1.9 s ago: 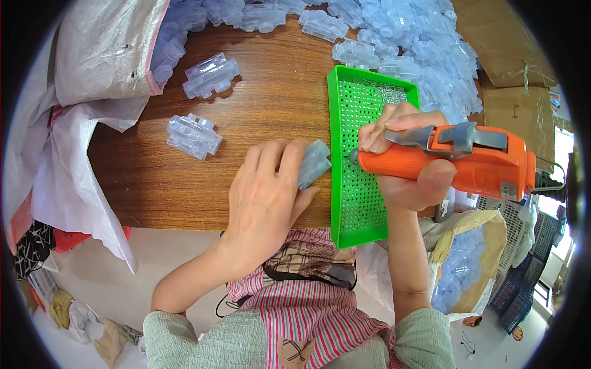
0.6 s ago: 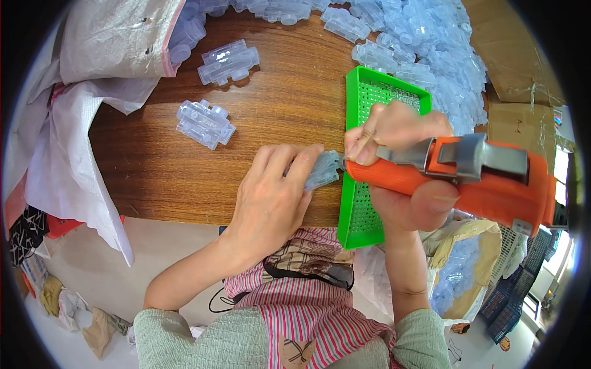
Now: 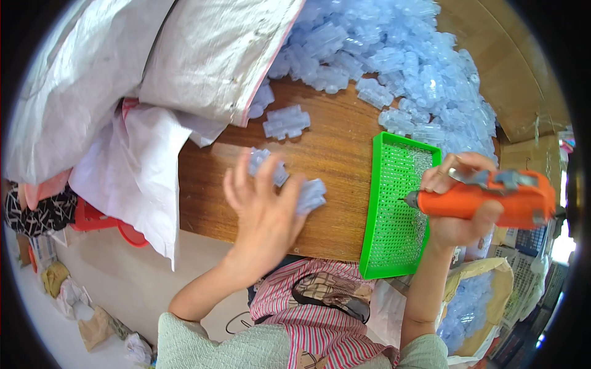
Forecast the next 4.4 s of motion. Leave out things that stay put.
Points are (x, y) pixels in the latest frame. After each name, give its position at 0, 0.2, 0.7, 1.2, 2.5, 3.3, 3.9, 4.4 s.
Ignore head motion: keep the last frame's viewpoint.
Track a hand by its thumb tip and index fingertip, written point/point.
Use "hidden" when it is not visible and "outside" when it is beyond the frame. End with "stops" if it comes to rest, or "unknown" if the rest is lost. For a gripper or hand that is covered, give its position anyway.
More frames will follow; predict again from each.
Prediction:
orange electric screwdriver: (485, 200) (487, 180) (442, 103) (473, 156) (465, 201) (438, 237) (427, 241) (465, 201)
translucent blue plastic part: (308, 196) (294, 192) (478, 348) hidden hidden hidden hidden hidden
translucent blue plastic part: (266, 166) (266, 164) (509, 321) hidden hidden hidden hidden hidden
translucent blue plastic part: (286, 123) (286, 123) (286, 123) (286, 123) (345, 208) (344, 206) (344, 206) (347, 216)
left hand: (299, 213)/(303, 179) (288, 204)/(289, 174) (460, 337)/(504, 320) (354, 198)/(351, 175) (342, 225)/(353, 167) (337, 219)/(334, 168) (338, 219)/(336, 177) (330, 227)/(348, 202)
right hand: (497, 218)/(456, 150) (451, 178)/(445, 141) (429, 129)/(424, 120) (456, 172)/(449, 153) (472, 200)/(433, 168) (476, 288)/(419, 213) (431, 292)/(381, 218) (498, 211)/(447, 167)

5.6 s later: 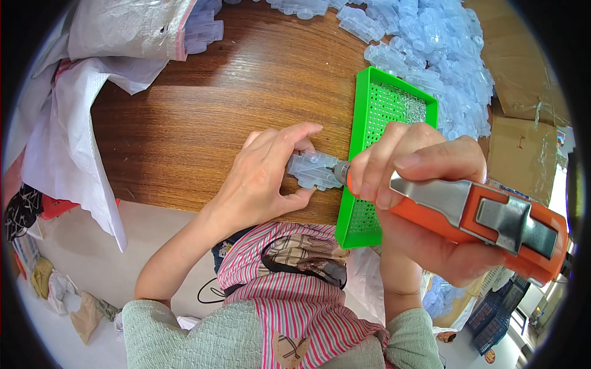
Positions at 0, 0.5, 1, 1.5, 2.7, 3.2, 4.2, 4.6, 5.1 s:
orange electric screwdriver: (462, 215) (449, 217) (495, 180) (472, 161) (451, 222) (476, 156) (482, 244) (452, 252) (434, 263)
left hand: (301, 187)/(318, 126) (303, 184)/(318, 127) (305, 186)/(318, 152) (301, 183)/(312, 151) (307, 185)/(314, 150) (309, 168)/(288, 173) (314, 169)/(303, 181) (317, 169)/(305, 182) (319, 167)/(309, 178)
right hand: (498, 296)/(416, 170) (459, 247)/(358, 148) (530, 213)/(467, 130) (499, 177)/(428, 117) (454, 265)/(377, 155) (500, 170)/(434, 113) (519, 300)/(481, 212) (474, 305)/(415, 208) (371, 282)/(365, 219)

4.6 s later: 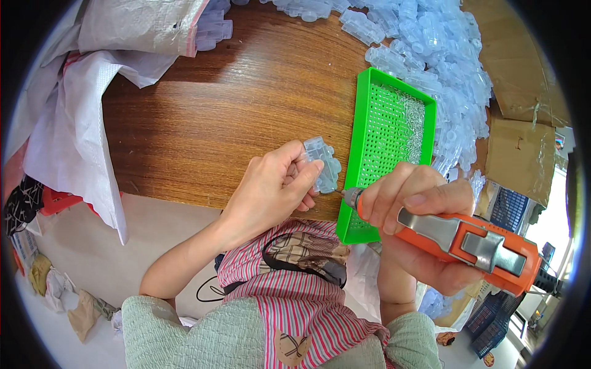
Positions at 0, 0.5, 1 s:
orange electric screwdriver: (452, 238) (436, 251) (459, 192)
right hand: (477, 292)/(415, 196) (374, 270)/(367, 209) (485, 240)/(403, 155)

